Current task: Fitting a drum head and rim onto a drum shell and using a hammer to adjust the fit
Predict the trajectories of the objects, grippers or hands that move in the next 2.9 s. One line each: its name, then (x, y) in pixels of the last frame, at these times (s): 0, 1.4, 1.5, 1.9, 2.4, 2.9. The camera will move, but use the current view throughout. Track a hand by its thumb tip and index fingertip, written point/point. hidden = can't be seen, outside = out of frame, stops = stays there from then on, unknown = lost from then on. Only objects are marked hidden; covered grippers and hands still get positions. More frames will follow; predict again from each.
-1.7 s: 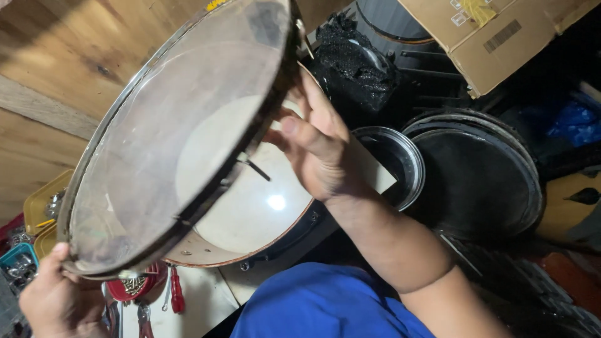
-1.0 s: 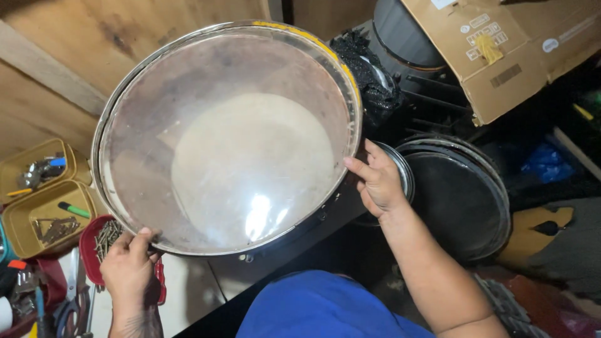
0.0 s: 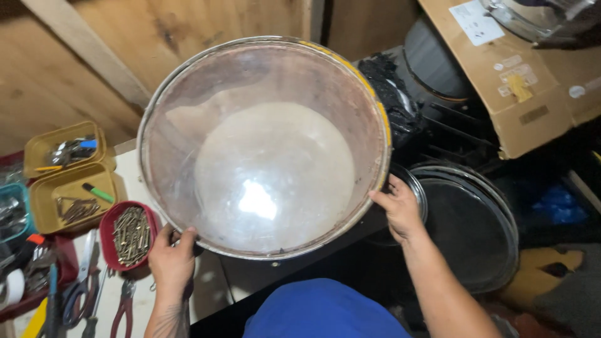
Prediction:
left hand: (190, 229)/(187, 229) (202, 233)/(172, 232) (206, 244)/(177, 246) (204, 255)/(203, 255) (134, 212)/(133, 206) (150, 160)/(142, 148)
right hand: (368, 193)/(374, 174) (379, 122)/(383, 120) (382, 124)/(377, 128) (396, 117)/(397, 118) (399, 192)/(396, 188) (377, 187)/(395, 176)

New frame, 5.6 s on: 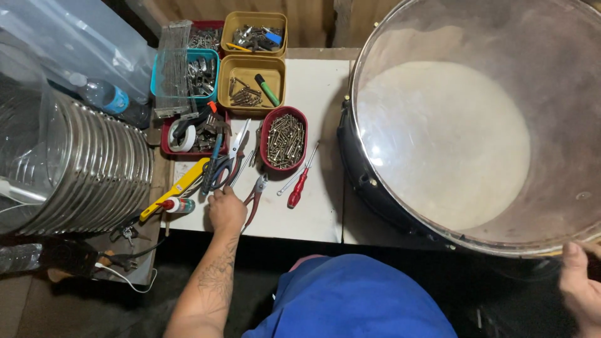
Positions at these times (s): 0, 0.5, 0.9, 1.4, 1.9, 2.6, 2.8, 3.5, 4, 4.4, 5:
clear drum head with metal rim: (498, 117) (496, 120) (494, 120) (508, 123) (508, 123) (444, 120) (438, 120) (428, 121) stops
blue-handled claw hammer: (213, 160) (213, 160) (213, 160) (224, 152) (384, 152) outside outside outside outside outside outside
left hand: (235, 202)/(229, 193) (232, 212)/(221, 199) (229, 213)/(222, 205) (218, 179)/(214, 177) (367, 191)/(363, 164) (367, 56)/(352, 57) (364, 55)/(355, 52) (363, 54)/(358, 42) stops
right hand: (573, 243)/(570, 245) (565, 263)/(561, 261) (560, 248)/(540, 248) (561, 253)/(565, 254) (475, 251)/(484, 221) outside outside outside outside outside outside

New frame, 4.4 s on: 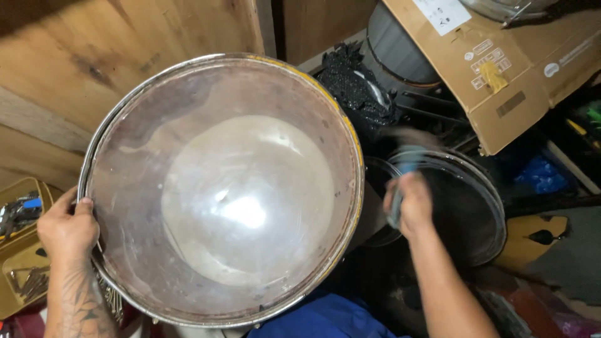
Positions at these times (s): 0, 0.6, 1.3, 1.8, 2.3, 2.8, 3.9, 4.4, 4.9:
clear drum head with metal rim: (222, 190) (219, 194) (222, 192) (219, 191) (219, 188) (219, 190) (196, 219) (196, 219) (216, 198)
blue-handled claw hammer: (406, 169) (388, 174) (418, 158) (421, 153) (416, 151) (398, 160) outside outside (156, 337)
left hand: (85, 199)/(75, 190) (86, 201)/(78, 192) (86, 202)/(78, 193) (84, 204)/(76, 195) (84, 206)/(77, 195) (85, 208)/(78, 197) outside outside/(172, 331) (132, 303)/(142, 297)
right hand: (410, 178)/(402, 182) (399, 177)/(392, 188) (416, 166)/(414, 168) (419, 162)/(414, 162) (415, 162)/(409, 160) (399, 169)/(392, 168) outside (334, 245)/(333, 229) (371, 206)/(375, 193)

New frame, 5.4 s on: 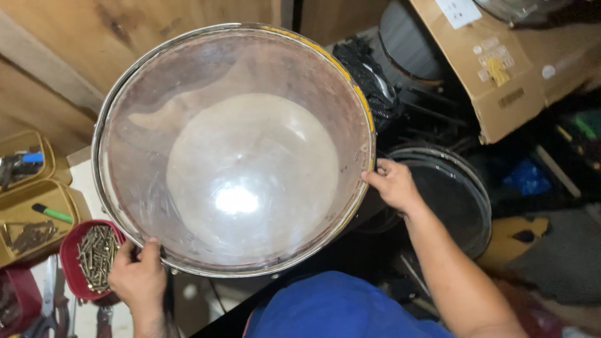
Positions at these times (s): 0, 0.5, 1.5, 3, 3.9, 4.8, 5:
clear drum head with metal rim: (234, 150) (230, 146) (220, 139) (228, 145) (236, 153) (236, 132) (227, 126)
dark wooden drum shell: (242, 163) (242, 163) (242, 163) (242, 163) (242, 163) (244, 149) (237, 143)
left hand: (150, 241)/(142, 241) (153, 248)/(141, 242) (161, 248)/(145, 234) (155, 244)/(146, 233) (141, 227)/(107, 224) (151, 214)/(123, 191) (123, 190)/(106, 170)
right hand: (364, 174)/(367, 174) (380, 164)/(378, 173) (375, 173)/(371, 168) (376, 172)/(369, 175) (377, 198)/(372, 192) (341, 186)/(351, 177) (312, 202)/(331, 194)

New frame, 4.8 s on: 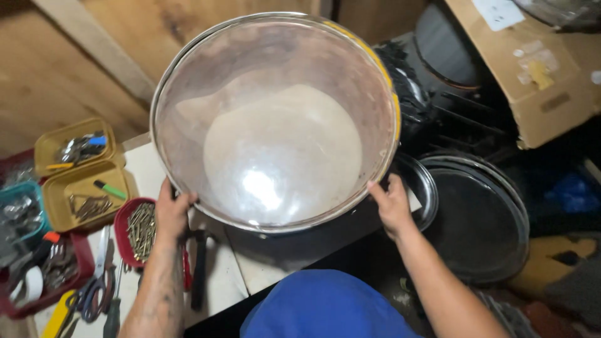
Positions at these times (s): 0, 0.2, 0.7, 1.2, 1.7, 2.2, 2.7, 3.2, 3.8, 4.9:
clear drum head with metal rim: (275, 122) (267, 116) (256, 114) (245, 115) (240, 119) (235, 121) (235, 122) (238, 126) (240, 130) (233, 130)
dark wooden drum shell: (279, 141) (273, 136) (263, 133) (258, 132) (254, 136) (249, 138) (247, 139) (247, 141) stops
left hand: (196, 190)/(173, 169) (174, 168)/(160, 151) (141, 162)/(136, 167) (173, 195)/(165, 194) (160, 193)/(157, 187) (154, 191)/(153, 187) (159, 194)/(158, 192) (159, 196)/(156, 190) (204, 235)/(199, 230) (246, 245)/(242, 236)
right hand: (369, 180)/(379, 174) (340, 194)/(359, 189) (350, 188)/(347, 201) (356, 152)/(360, 157) (349, 161)/(357, 163) (342, 164)/(350, 166) (341, 166)/(350, 169) (349, 171)/(355, 171) (319, 230)/(320, 226) (269, 241)/(288, 245)

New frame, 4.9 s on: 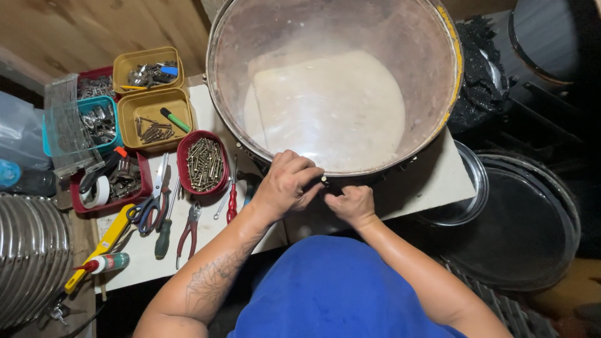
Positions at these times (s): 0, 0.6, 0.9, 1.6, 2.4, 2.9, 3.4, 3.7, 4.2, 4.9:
left hand: (323, 184)/(321, 175) (329, 182)/(327, 178) (330, 182)/(327, 180) (330, 183)/(330, 180) (317, 188)/(324, 173) (304, 180)/(308, 172) (303, 179)/(310, 174) (299, 178)/(309, 172) (299, 179)/(308, 170) (265, 160)/(260, 146)
right hand: (327, 193)/(345, 201) (334, 191)/(339, 190) (330, 190)/(332, 189) stops

